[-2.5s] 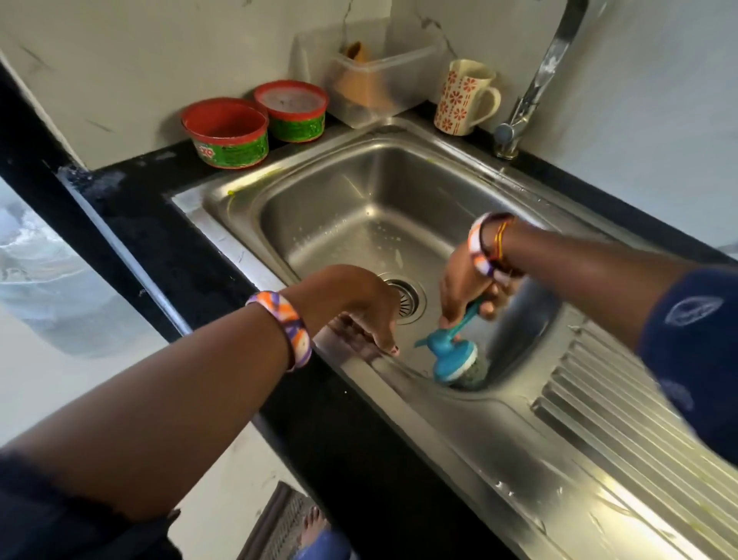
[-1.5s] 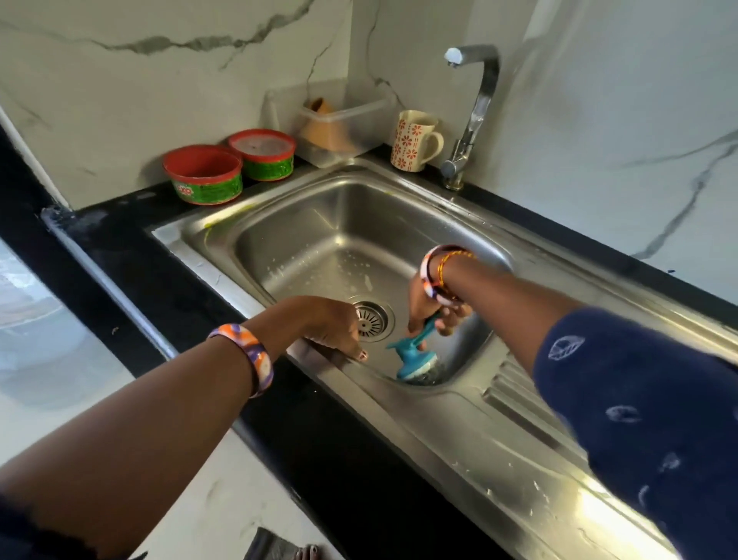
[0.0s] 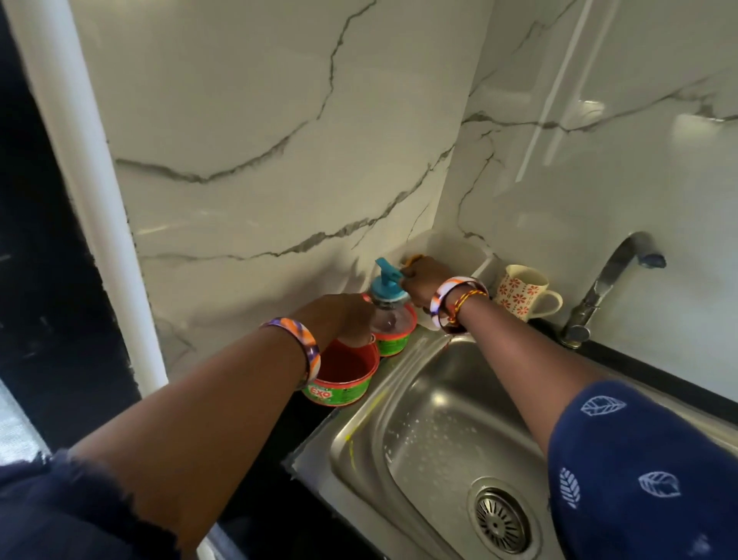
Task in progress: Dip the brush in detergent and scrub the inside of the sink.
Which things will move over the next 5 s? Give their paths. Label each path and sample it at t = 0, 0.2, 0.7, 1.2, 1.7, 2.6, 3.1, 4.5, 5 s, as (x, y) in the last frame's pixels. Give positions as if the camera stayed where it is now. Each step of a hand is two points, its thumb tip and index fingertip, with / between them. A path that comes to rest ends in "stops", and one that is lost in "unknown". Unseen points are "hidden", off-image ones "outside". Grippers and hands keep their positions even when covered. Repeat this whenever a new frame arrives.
blue dish scrubbing brush: (390, 283) (386, 306) (409, 285) (674, 510) (662, 519) outside outside (669, 498) outside
left hand: (370, 329)/(367, 314) (376, 332)/(366, 317) (375, 333)/(375, 321) outside outside (539, 546)/(533, 525) (448, 398)/(434, 360) (451, 401)/(438, 358) (448, 404)/(434, 356)
right hand: (405, 280)/(404, 283) (398, 305)/(397, 303) (428, 275)/(421, 277) (713, 526)/(683, 511) (715, 555)/(689, 532) outside outside (688, 508)/(682, 490) outside

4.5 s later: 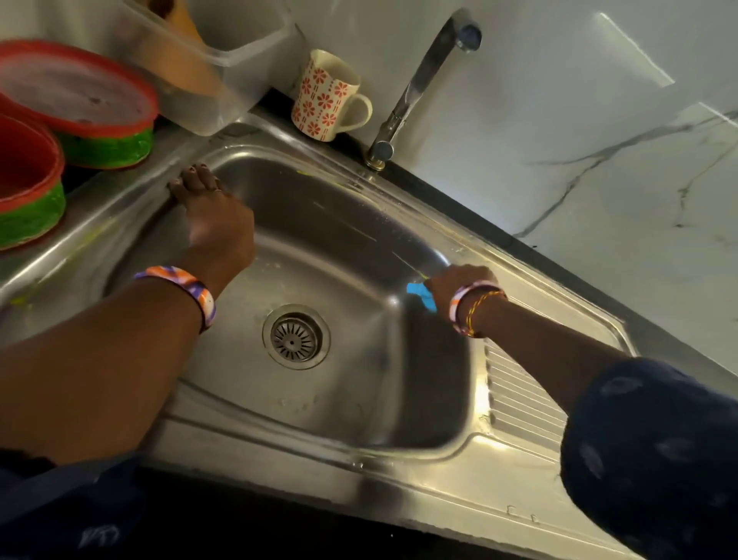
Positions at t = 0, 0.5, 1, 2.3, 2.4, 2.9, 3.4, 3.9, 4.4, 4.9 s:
blue dish scrubbing brush: (424, 296) (430, 341) (381, 417) (387, 295) (360, 271) (103, 63) (79, 80) (78, 60) (348, 242) (384, 288)
left hand: (234, 234)/(214, 179) (231, 238)/(207, 176) (236, 237)/(212, 178) (234, 223)/(215, 182) (245, 207)/(219, 181) (128, 170)/(88, 134) (122, 181)/(81, 148) (117, 182)/(80, 137) (257, 200)/(246, 160) (207, 191)/(218, 143)
right hand: (435, 300)/(434, 288) (427, 346)/(424, 343) (398, 404)/(394, 398) (390, 285)/(388, 282) (370, 260)/(361, 251) (147, 80)/(110, 52) (112, 82)/(90, 72) (115, 55)/(87, 41) (365, 247)/(348, 218) (392, 282)/(391, 276)

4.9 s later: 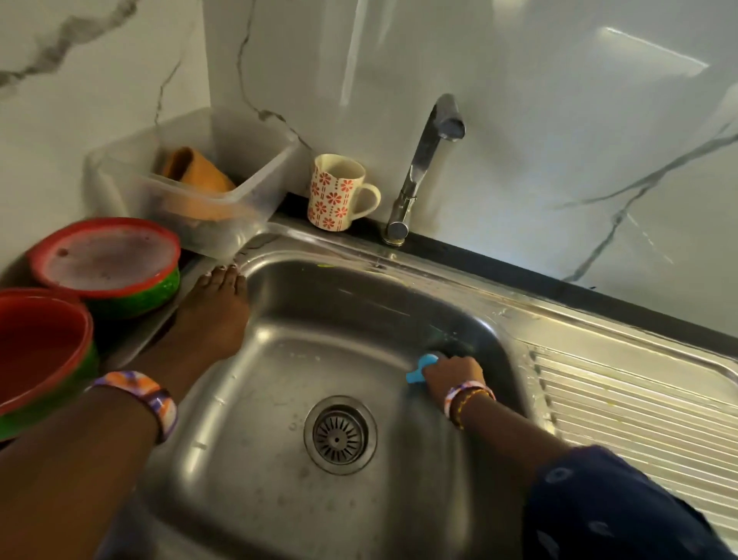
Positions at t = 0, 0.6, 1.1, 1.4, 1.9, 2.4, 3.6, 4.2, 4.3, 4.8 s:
blue dish scrubbing brush: (423, 369) (449, 334) (440, 375) (424, 357) (428, 334) (382, 327) (382, 342) (347, 303) (347, 336) (336, 328)
left hand: (232, 308)/(239, 261) (246, 314)/(242, 262) (243, 324)/(243, 264) (248, 329)/(244, 263) (252, 328)/(248, 261) (251, 329)/(248, 261) (256, 325)/(252, 259) stops
right hand: (431, 362)/(430, 353) (458, 323)/(457, 321) (439, 382)/(433, 364) (433, 364)/(419, 344) (438, 349)/(429, 324) (404, 341)/(382, 314) (402, 348)/(376, 318) (382, 348)/(351, 319) (368, 342)/(337, 318) (360, 332)/(329, 306)

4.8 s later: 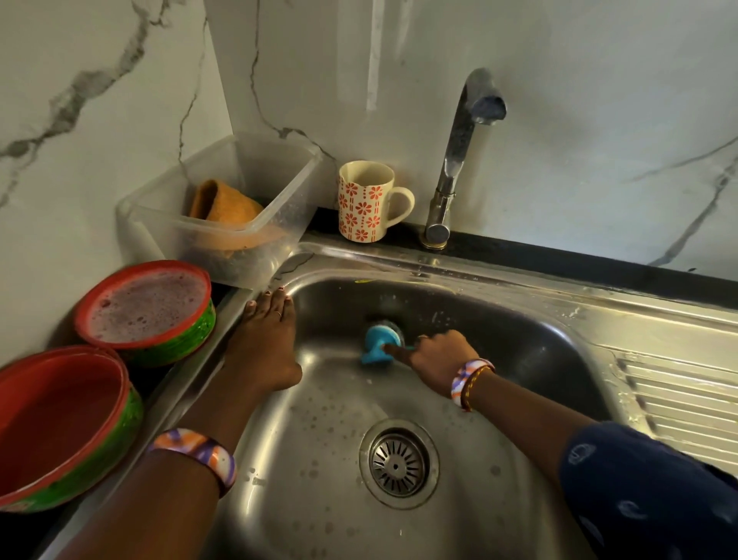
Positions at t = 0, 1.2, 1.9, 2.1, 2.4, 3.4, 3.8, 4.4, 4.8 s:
blue dish scrubbing brush: (382, 346) (333, 347) (501, 404) (518, 363) (427, 359) (381, 356) (402, 364) (516, 358) (386, 321)
left hand: (301, 351)/(291, 281) (303, 349)/(294, 278) (298, 341)/(296, 280) (298, 341)/(295, 279) (299, 340)/(299, 279) (279, 323)/(300, 272) stops
right hand: (408, 348)/(372, 324) (346, 356)/(350, 342) (521, 393)/(517, 387) (532, 355)/(536, 346) (418, 363)/(415, 347) (406, 367)/(405, 360) (397, 366)/(397, 360) (512, 369)/(489, 340) (424, 333)/(387, 312)

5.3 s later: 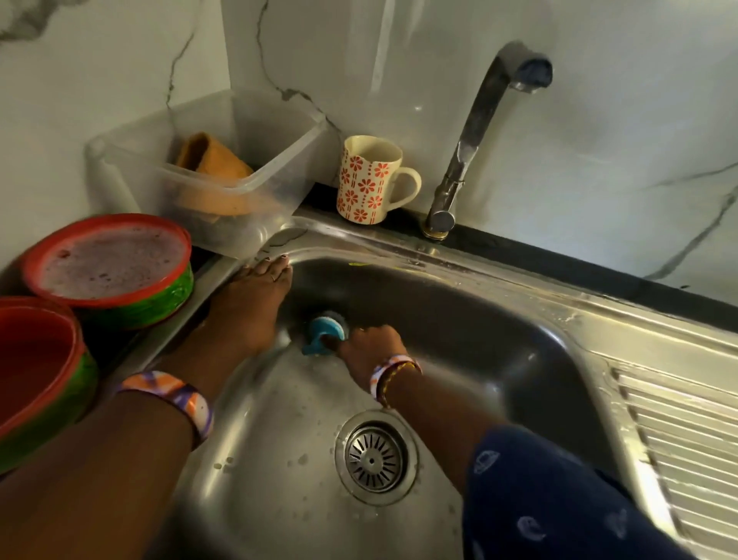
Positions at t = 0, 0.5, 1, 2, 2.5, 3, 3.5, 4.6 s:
blue dish scrubbing brush: (324, 336) (409, 360) (343, 500) (371, 452) (199, 221) (100, 251) (90, 207) (451, 279)
left hand: (269, 306)/(292, 244) (242, 312)/(259, 262) (215, 332)/(232, 298) (226, 345)/(240, 296) (146, 341)/(101, 292) (114, 336)/(83, 284) (103, 346)/(79, 300) (182, 394)/(206, 331)
right hand: (333, 343)/(331, 331) (406, 357)/(407, 362) (364, 485)/(344, 455) (386, 453)/(380, 435) (227, 260)/(194, 213) (131, 249)/(128, 237) (134, 220)/(120, 214) (462, 294)/(456, 289)

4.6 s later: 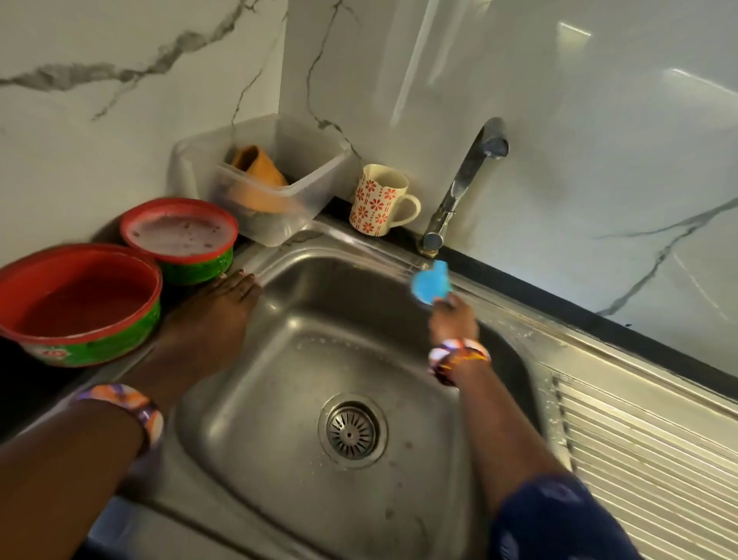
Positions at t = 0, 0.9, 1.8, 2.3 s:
blue dish scrubbing brush: (432, 286) (498, 315) (494, 337) (407, 287)
left hand: (207, 347)/(233, 301) (229, 333)/(237, 302) (230, 324)/(237, 295) (255, 304)/(266, 272)
right hand: (439, 298)/(436, 296) (486, 335)/(484, 332) (473, 350)/(483, 357) (407, 313)/(415, 317)

